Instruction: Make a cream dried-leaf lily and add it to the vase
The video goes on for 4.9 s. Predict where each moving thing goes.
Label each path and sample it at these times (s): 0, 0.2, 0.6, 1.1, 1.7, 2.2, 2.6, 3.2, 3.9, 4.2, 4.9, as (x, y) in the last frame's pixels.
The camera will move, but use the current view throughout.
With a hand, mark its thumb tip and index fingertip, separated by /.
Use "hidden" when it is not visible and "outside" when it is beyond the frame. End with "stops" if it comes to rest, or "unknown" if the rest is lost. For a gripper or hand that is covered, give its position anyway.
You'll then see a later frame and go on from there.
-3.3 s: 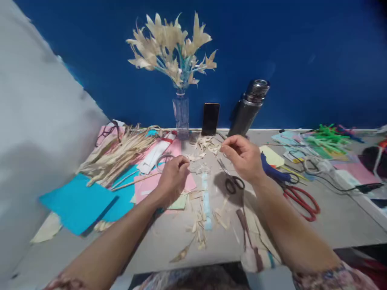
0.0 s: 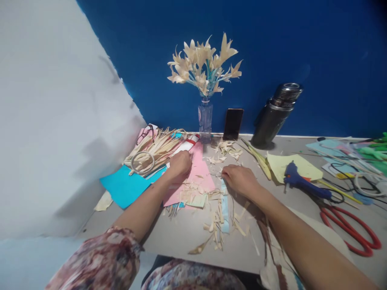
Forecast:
thin piece of wire: hidden hidden hidden hidden (192, 144) (250, 137) (233, 163) (219, 171) (218, 169) (218, 170) (211, 167)
left hand: (188, 161)/(185, 161) (190, 159)/(185, 159) (190, 156)/(189, 160) (191, 151)/(189, 153) (190, 155)/(190, 156) (188, 149)/(187, 152) (227, 180)/(223, 183) (220, 178)/(219, 179) (218, 180)/(219, 181) (218, 177)/(218, 177) (210, 165)/(209, 165)
right hand: (225, 175)/(225, 177) (224, 175)/(225, 177) (224, 175)/(224, 178) (222, 168)/(221, 170) (192, 132)/(194, 136) (257, 111)/(260, 119) (246, 142)/(246, 147) (217, 168)/(221, 172) (217, 169)/(222, 172) (218, 167)/(223, 172) (214, 172)/(207, 170)

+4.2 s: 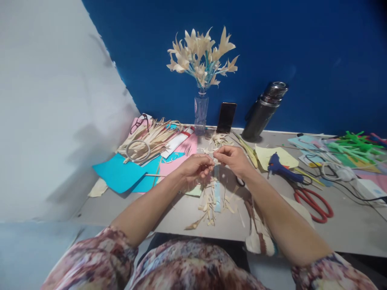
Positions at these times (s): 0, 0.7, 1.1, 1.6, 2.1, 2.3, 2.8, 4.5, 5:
large red-handled scissors: (310, 201) (310, 201) (310, 201) (310, 201) (310, 201) (310, 201) hidden (331, 215) (279, 178)
thin piece of wire: (212, 157) (206, 155) (204, 154) (206, 151) (206, 156) (211, 155) (210, 159) (214, 164) (208, 158)
left hand: (212, 163)/(213, 164) (205, 154)/(204, 153) (204, 152)/(204, 152) (205, 149)/(205, 151) (208, 157)/(207, 158) (213, 161)/(211, 161) (209, 158)/(208, 157) (212, 164)/(210, 165) (209, 157)/(207, 158)
right hand: (213, 154)/(217, 159) (209, 159)/(203, 157) (210, 160)/(202, 156) (210, 157)/(204, 152) (210, 158)/(205, 156) (215, 152)/(212, 156) (240, 163)/(244, 166) (334, 220)/(339, 226) (261, 181)/(269, 184)

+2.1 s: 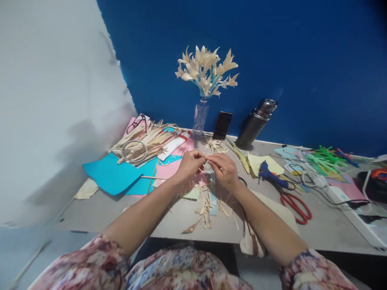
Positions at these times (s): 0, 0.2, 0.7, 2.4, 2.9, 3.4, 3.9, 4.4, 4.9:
large red-handled scissors: (293, 204) (293, 204) hidden (312, 217) (272, 182) (222, 168) (219, 172) (218, 173) (217, 177)
thin piece of wire: (206, 160) (211, 159) (209, 163) (212, 168) (207, 162) (203, 158) (205, 162) stops
left hand: (207, 161)/(207, 162) (212, 165)/(210, 165) (209, 162)/(207, 161) (211, 168)/(209, 168) (208, 161)/(206, 162) (203, 160)/(203, 159) (207, 163)/(205, 161) (207, 164)/(205, 162) (207, 166)/(206, 164)
right hand: (210, 162)/(205, 160) (215, 157)/(212, 161) (236, 168)/(239, 171) (314, 222)/(318, 228) (256, 185)/(262, 188) (212, 170)/(220, 166) (208, 174)/(218, 172) (206, 173)/(217, 174) (206, 173)/(215, 177)

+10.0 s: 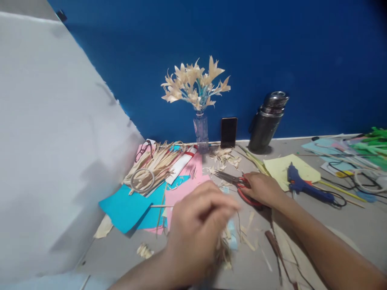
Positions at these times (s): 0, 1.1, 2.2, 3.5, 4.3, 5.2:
large red-handled scissors: (242, 185) (250, 183) stops
right hand: (243, 186)/(249, 185) (233, 187)/(235, 191) (231, 188)/(234, 194) (249, 162)/(249, 171) (255, 156)/(253, 163) (252, 155)/(252, 162)

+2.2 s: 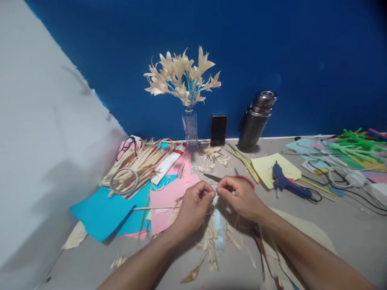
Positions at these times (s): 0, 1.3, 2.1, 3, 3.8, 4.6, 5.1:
left hand: (215, 193)/(212, 198) (211, 180)/(209, 183) (214, 161)/(213, 162) (225, 169)/(227, 169) (224, 182)/(223, 187) (170, 169)/(171, 173) (168, 177)/(168, 180)
right hand: (218, 190)/(220, 195) (236, 162)/(236, 171) (242, 157)/(240, 163) (239, 156)/(240, 162) (239, 162)/(241, 170) (240, 158)/(236, 165) (201, 155)/(196, 158)

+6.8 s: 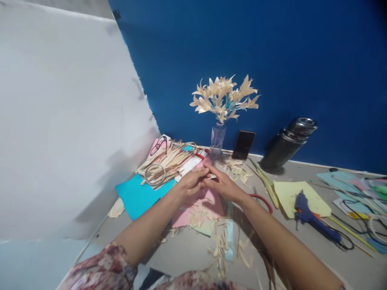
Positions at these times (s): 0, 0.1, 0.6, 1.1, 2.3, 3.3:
large red-handled scissors: (257, 202) (257, 202) (257, 202) (257, 202) (254, 206) (254, 210)
left hand: (211, 169)/(209, 172) (211, 170)/(210, 172) (215, 171)/(212, 175) (211, 160)/(209, 163) (224, 199)/(226, 202) (226, 200)/(228, 202)
right hand: (204, 180)/(202, 164) (206, 180)/(202, 164) (209, 180)/(206, 163) (233, 195)/(228, 193) (258, 202)/(258, 203) (246, 200)/(237, 195)

